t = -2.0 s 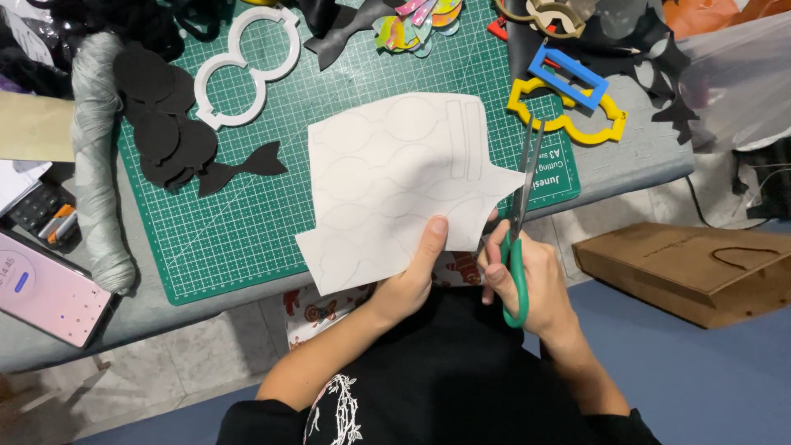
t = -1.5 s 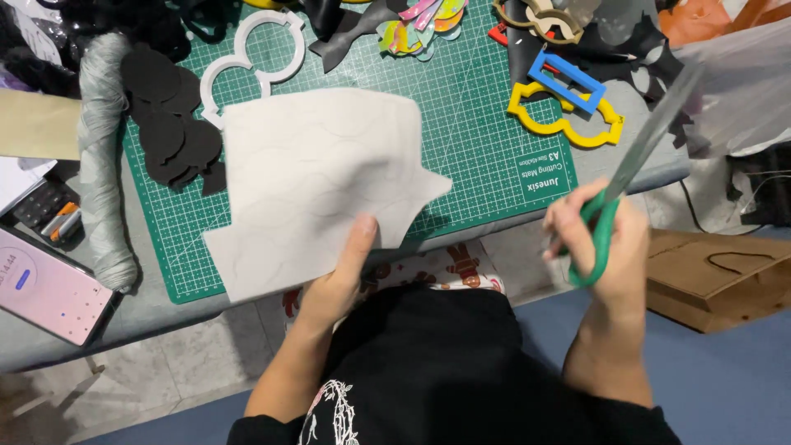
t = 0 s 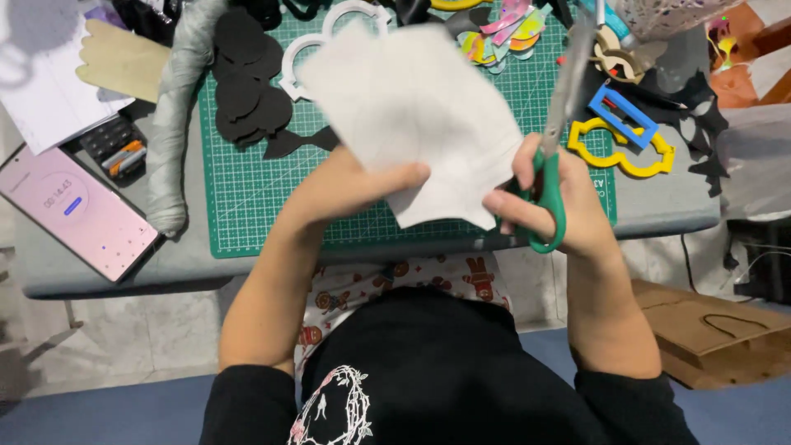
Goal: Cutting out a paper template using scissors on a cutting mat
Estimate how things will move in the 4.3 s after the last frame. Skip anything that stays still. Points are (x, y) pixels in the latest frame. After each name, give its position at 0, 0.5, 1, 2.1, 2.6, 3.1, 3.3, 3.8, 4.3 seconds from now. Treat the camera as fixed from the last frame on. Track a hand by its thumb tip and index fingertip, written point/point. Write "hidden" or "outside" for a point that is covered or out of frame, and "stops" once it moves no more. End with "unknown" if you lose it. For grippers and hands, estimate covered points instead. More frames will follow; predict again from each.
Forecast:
white sheet with traced patterns: (418, 117) (447, 123) (461, 90) (467, 99) (468, 106) (450, 99) (437, 97) (450, 105) (436, 106)
green-handled scissors: (550, 148) (596, 131) (544, 247) (512, 234) stops
left hand: (442, 167)/(427, 136) (471, 193)/(460, 154) (496, 169)/(471, 137) (501, 180)/(472, 171) (501, 180)/(481, 160) (502, 182)/(483, 171) (498, 183)/(478, 168) (500, 192)/(477, 182) (499, 191)/(477, 201)
right hand: (489, 203)/(521, 189) (498, 168)/(547, 171) (515, 332)/(499, 280) (486, 295)/(490, 275) (481, 296)/(487, 275) (492, 299)/(480, 277) (490, 302)/(478, 277) (496, 305)/(488, 280) (494, 306)/(475, 278)

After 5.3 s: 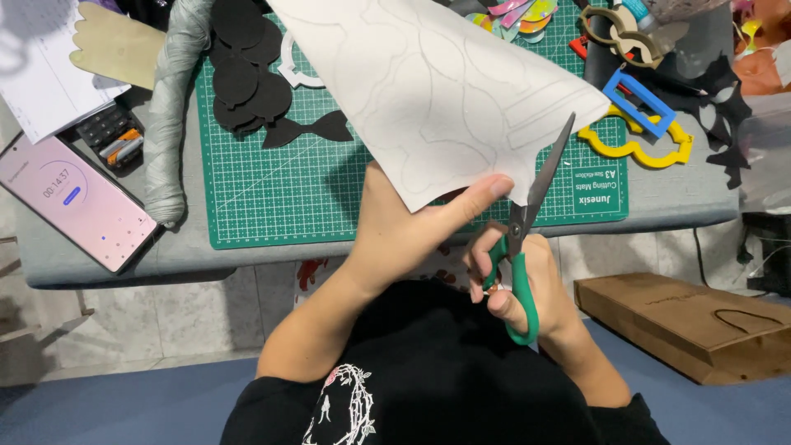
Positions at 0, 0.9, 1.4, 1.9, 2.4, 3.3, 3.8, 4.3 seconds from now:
white sheet with traced patterns: (439, 89) (437, 94) (440, 95) (447, 95) (450, 92) (467, 91) (470, 97) (472, 97)
left hand: (502, 184)/(478, 162) (492, 195)/(471, 152) (491, 195)/(467, 185) (488, 197)/(453, 183) (480, 203)/(454, 189) (476, 202)/(445, 166) (477, 206)/(447, 169) (476, 211)/(459, 165)
right hand: (490, 296)/(486, 277) (505, 306)/(497, 289) (514, 307)/(495, 279) (513, 307)/(505, 289) (519, 305)/(496, 277) (519, 299)/(506, 275) (527, 305)/(522, 278) (521, 302)/(528, 281)

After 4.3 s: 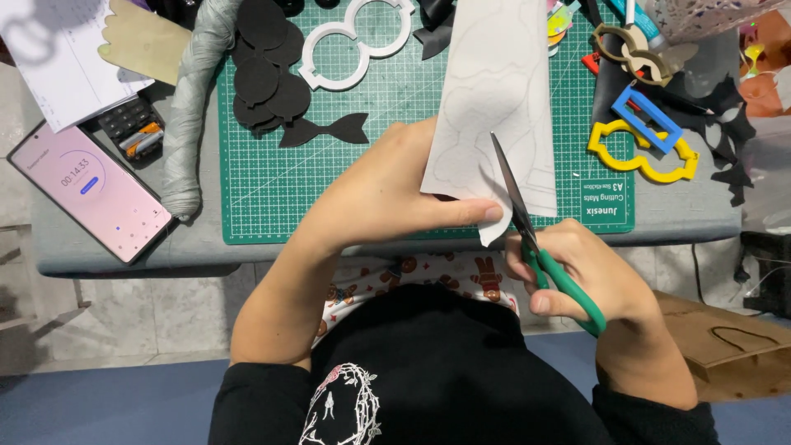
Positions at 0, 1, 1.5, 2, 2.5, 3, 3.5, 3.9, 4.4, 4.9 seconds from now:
white sheet with traced patterns: (494, 101) (449, 102) (449, 101) (457, 100) (468, 115) (466, 115) (461, 119) (462, 122) (470, 126) (470, 130)
green-handled scissors: (528, 235) (511, 233) (514, 233) (521, 232) stops
left hand: (493, 212)/(477, 167) (469, 189)/(446, 160) (470, 191)/(446, 163) (496, 173)/(485, 149) (491, 183)/(482, 165) (488, 182)/(477, 150) (486, 189)/(478, 157) (487, 190)/(475, 153) (494, 191)/(471, 143) (493, 193)/(470, 145)
right hand: (535, 302)/(539, 284) (497, 296)/(485, 273) (493, 290)/(489, 278) (498, 289)/(488, 273) (505, 296)/(480, 271) (504, 293)/(485, 276) (513, 293)/(490, 273) (509, 296)/(500, 286) (512, 297)/(483, 268) (517, 298)/(504, 301)

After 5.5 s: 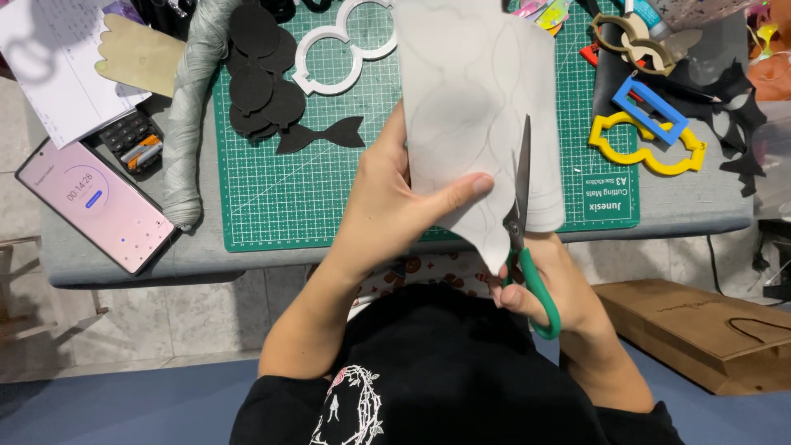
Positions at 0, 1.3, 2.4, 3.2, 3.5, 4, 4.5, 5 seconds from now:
white sheet with traced patterns: (480, 124) (503, 144) (476, 148) (493, 152) (514, 150) (476, 153) stops
green-handled scissors: (517, 230) (522, 238) (515, 239) (513, 245) (514, 246) (519, 232) (517, 228) (515, 226)
left hand: (488, 180)/(456, 101) (487, 198)/(471, 113) (490, 187)/(466, 123) (488, 196)/(460, 113) (491, 198)/(466, 98) (491, 197)/(461, 132) (488, 195)/(454, 141) (490, 192)/(465, 165)
right hand: (501, 291)/(505, 282) (514, 305)/(522, 286) (501, 298)/(494, 291) (493, 295)/(484, 263) (495, 295)/(496, 273) (485, 291)/(487, 286) (473, 286)/(475, 293) (471, 286)/(483, 281)

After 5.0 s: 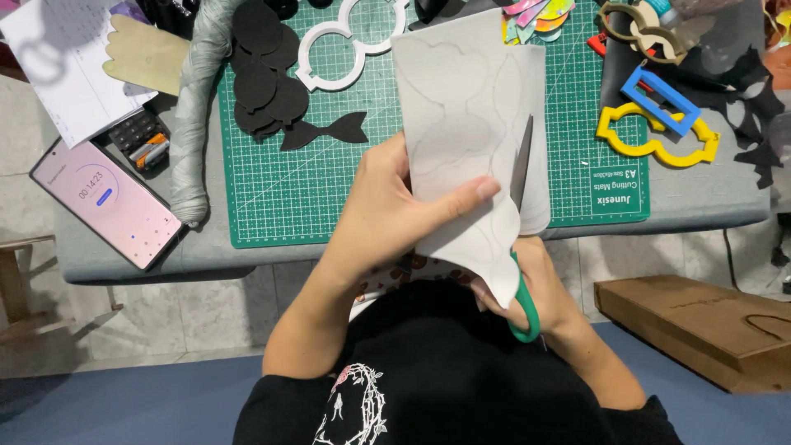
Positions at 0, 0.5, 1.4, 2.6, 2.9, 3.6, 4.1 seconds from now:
white sheet with traced patterns: (475, 148) (495, 148) (485, 158) (482, 172) (481, 177) (492, 182) (491, 175)
green-handled scissors: (519, 222) (529, 203) (523, 200) (519, 205) (513, 214) (513, 224) (508, 224)
left hand: (490, 189)/(466, 162) (495, 179)/(474, 203) (483, 182)/(469, 201) (478, 187)/(462, 203) (477, 188)/(458, 205) (488, 194)/(457, 215) (482, 183)/(449, 210)
right hand: (474, 284)/(486, 279) (470, 274)/(478, 285) (467, 272)/(466, 290) (475, 284)/(485, 276) (472, 295)/(488, 283) (490, 280)/(468, 236) (478, 277)/(468, 255)

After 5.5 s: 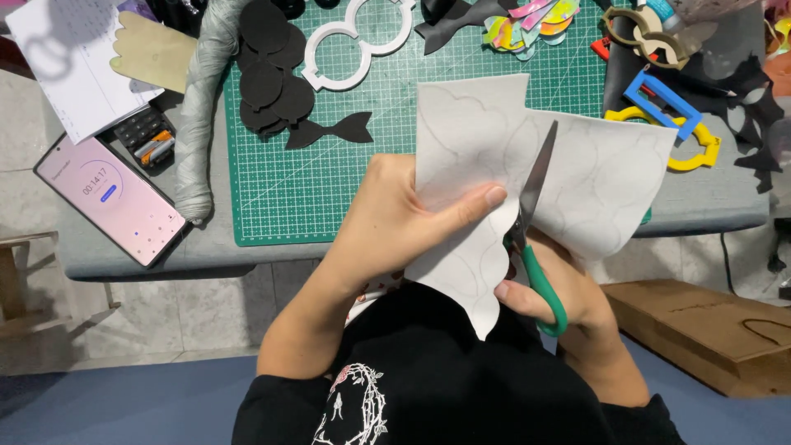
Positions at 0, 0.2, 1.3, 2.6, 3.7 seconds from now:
white sheet with traced patterns: (507, 179) (507, 180) (489, 188) (467, 205) (490, 202)
green-handled scissors: (519, 232) (520, 235) (528, 239) (519, 229) (525, 211)
left hand: (498, 193)/(439, 219) (490, 200)/(429, 220) (493, 208)/(414, 217) (494, 190)/(442, 222) (515, 167)/(489, 183)
right hand: (485, 272)/(471, 257) (494, 281)/(492, 267) (505, 290)/(532, 288) (485, 285)/(493, 274) (491, 275)/(492, 268)

